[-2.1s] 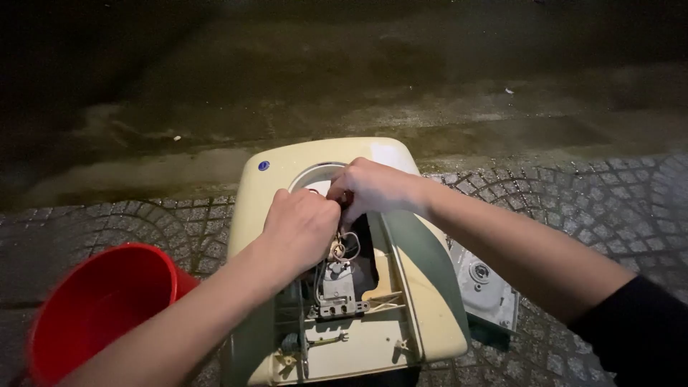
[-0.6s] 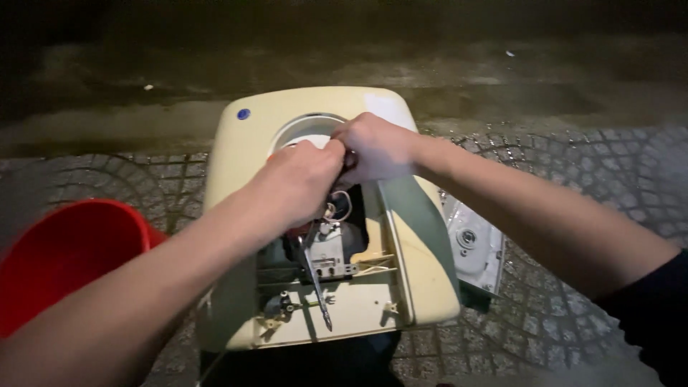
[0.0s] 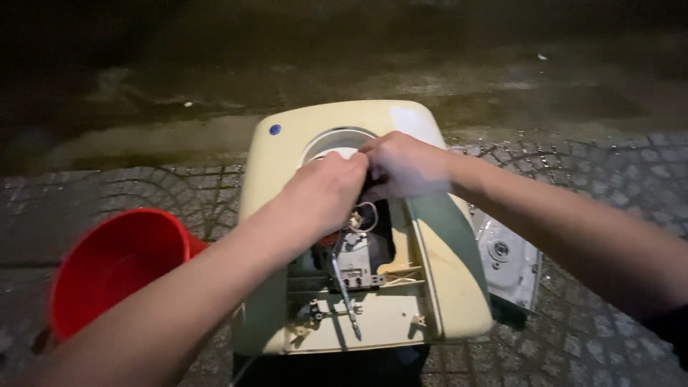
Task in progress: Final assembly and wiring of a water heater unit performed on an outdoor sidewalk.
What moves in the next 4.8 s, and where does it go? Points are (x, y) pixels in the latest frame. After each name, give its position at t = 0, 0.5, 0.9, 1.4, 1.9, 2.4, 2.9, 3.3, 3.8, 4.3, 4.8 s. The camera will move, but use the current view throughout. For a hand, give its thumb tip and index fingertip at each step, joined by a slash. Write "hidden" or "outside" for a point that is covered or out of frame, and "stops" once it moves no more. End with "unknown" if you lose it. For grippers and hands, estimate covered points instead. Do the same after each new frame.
blue and orange screwdriver: (332, 247) (330, 245) (331, 244) (335, 243) (335, 240) (338, 238) (330, 237) (312, 242) (291, 244) stops
left hand: (350, 180)/(352, 177) (341, 189)/(346, 180) (344, 184)/(347, 182) (358, 183)/(363, 179) (350, 188)/(354, 180) (354, 181)/(357, 181) (352, 207)/(335, 176) (316, 201)/(316, 156) (306, 192)/(308, 191) (306, 194)/(304, 194) (305, 196)/(302, 195)
right hand: (364, 201)/(371, 180) (371, 199)/(375, 180) (367, 200)/(375, 179) (367, 205)/(377, 183) (371, 200)/(377, 180) (372, 200)/(381, 182) (410, 118)/(397, 93) (456, 87)/(445, 78) (357, 207)/(352, 209) (338, 209)/(355, 199) (346, 204)/(355, 199)

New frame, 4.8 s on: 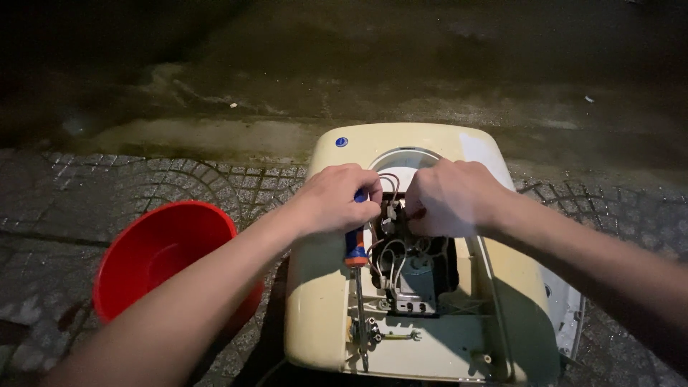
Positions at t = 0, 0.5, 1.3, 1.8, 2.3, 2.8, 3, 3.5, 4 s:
blue and orange screwdriver: (356, 259) (356, 261) (356, 259) (357, 260) (357, 261) (359, 265) (368, 262) (371, 261) (373, 263)
left hand: (376, 210)/(371, 208) (372, 210)/(371, 207) (373, 209)/(370, 207) (374, 209)/(372, 207) (373, 205)/(367, 213) (399, 229)/(393, 218) (395, 227)/(390, 220) (391, 227)/(392, 198) (391, 211)/(385, 212)
right hand: (415, 224)/(422, 219) (411, 219)/(416, 226) (412, 219)/(421, 224) (411, 219)/(429, 229) (473, 176)/(444, 172) (526, 124)/(512, 129) (437, 200)/(425, 193) (413, 225)/(406, 218) (422, 221)/(408, 217)

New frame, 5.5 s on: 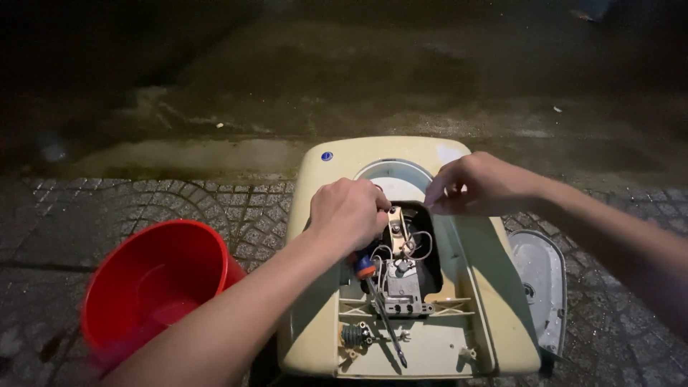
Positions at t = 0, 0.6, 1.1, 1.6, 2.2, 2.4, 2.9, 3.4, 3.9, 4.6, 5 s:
blue and orange screwdriver: (365, 271) (365, 264) (359, 276) (357, 278) (356, 281) (358, 283) (357, 280) (346, 238) (358, 237) (359, 255) (359, 252)
left hand: (371, 212)/(381, 220) (369, 198)/(383, 188) (354, 179)/(359, 170) (380, 213)/(387, 192) (380, 216)/(383, 193) (380, 217)/(383, 194) (381, 220)/(370, 196) (347, 184)/(316, 212) (355, 179)/(315, 208) (360, 192)/(312, 211) (360, 192)/(311, 210)
right hand: (435, 209)/(426, 205) (426, 216)/(403, 201) (426, 220)/(396, 198) (422, 222)/(403, 204) (421, 223)/(401, 207) (421, 220)/(401, 207) (418, 202)/(405, 187) (412, 372)/(404, 347) (387, 381)/(412, 354) (414, 385)/(393, 340) (419, 371)/(388, 333)

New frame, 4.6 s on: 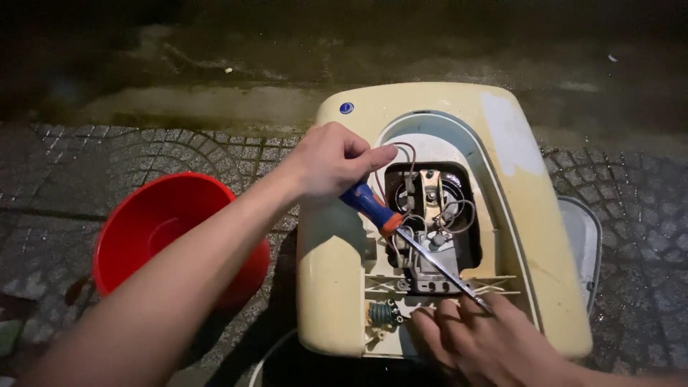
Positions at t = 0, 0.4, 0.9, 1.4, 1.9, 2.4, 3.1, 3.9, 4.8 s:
blue and orange screwdriver: (391, 224) (391, 220) (388, 222) (377, 238) (385, 247) (394, 260) (435, 339) (422, 232) (448, 221)
left hand: (397, 150)/(340, 171) (396, 150)/(338, 170) (393, 158)/(338, 173) (407, 178)/(365, 171) (423, 182)/(389, 175) (427, 191)/(412, 185) (654, 259)/(504, 232) (580, 137)/(450, 104) (567, 209)/(451, 141)
right hand: (438, 358)/(418, 312) (445, 345)/(413, 305) (463, 331)/(421, 305) (428, 344)/(415, 309) (432, 350)/(417, 315) (437, 338)/(415, 307) (432, 322)/(413, 312) (411, 297)/(394, 268) (404, 280)/(407, 267)

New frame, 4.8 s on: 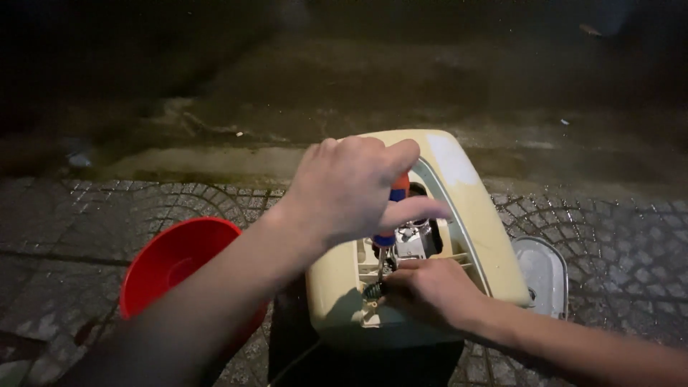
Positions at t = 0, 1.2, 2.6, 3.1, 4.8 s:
blue and orange screwdriver: (387, 228) (392, 217) (394, 217) (386, 201) hidden
left hand: (449, 216)/(388, 181) (384, 213)/(433, 170) (406, 217)/(436, 168) (423, 198)/(417, 148) unknown
right hand: (381, 297)/(385, 288) (393, 285)/(399, 279) (421, 301)/(406, 289) (418, 301)/(390, 281) (448, 197)/(443, 194)

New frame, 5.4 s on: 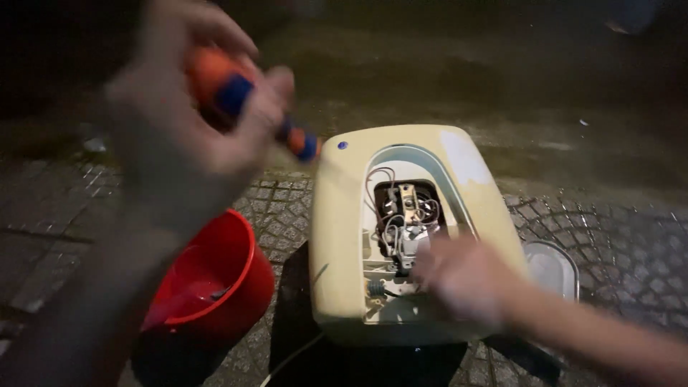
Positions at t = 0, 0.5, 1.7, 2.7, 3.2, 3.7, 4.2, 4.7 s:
cream water heater unit: (417, 236) (417, 236) (417, 236) (417, 236) (419, 207) (417, 194) (405, 153) (379, 167)
blue and orange screwdriver: (282, 129) hidden hidden hidden hidden (242, 327) (242, 327) hidden
left hand: (294, 85)/(249, 60) (263, 359)/(266, 337) (381, 365)/(374, 312) (369, 299)/(363, 288) (330, 214)/(331, 177) unknown
right hand: (423, 265)/(430, 275) (437, 276)/(422, 266) (409, 295)/(401, 279) (417, 279)/(422, 269) (435, 178)/(437, 175) (410, 116)/(417, 112) (382, 63)/(394, 76) (383, 61)/(389, 69)

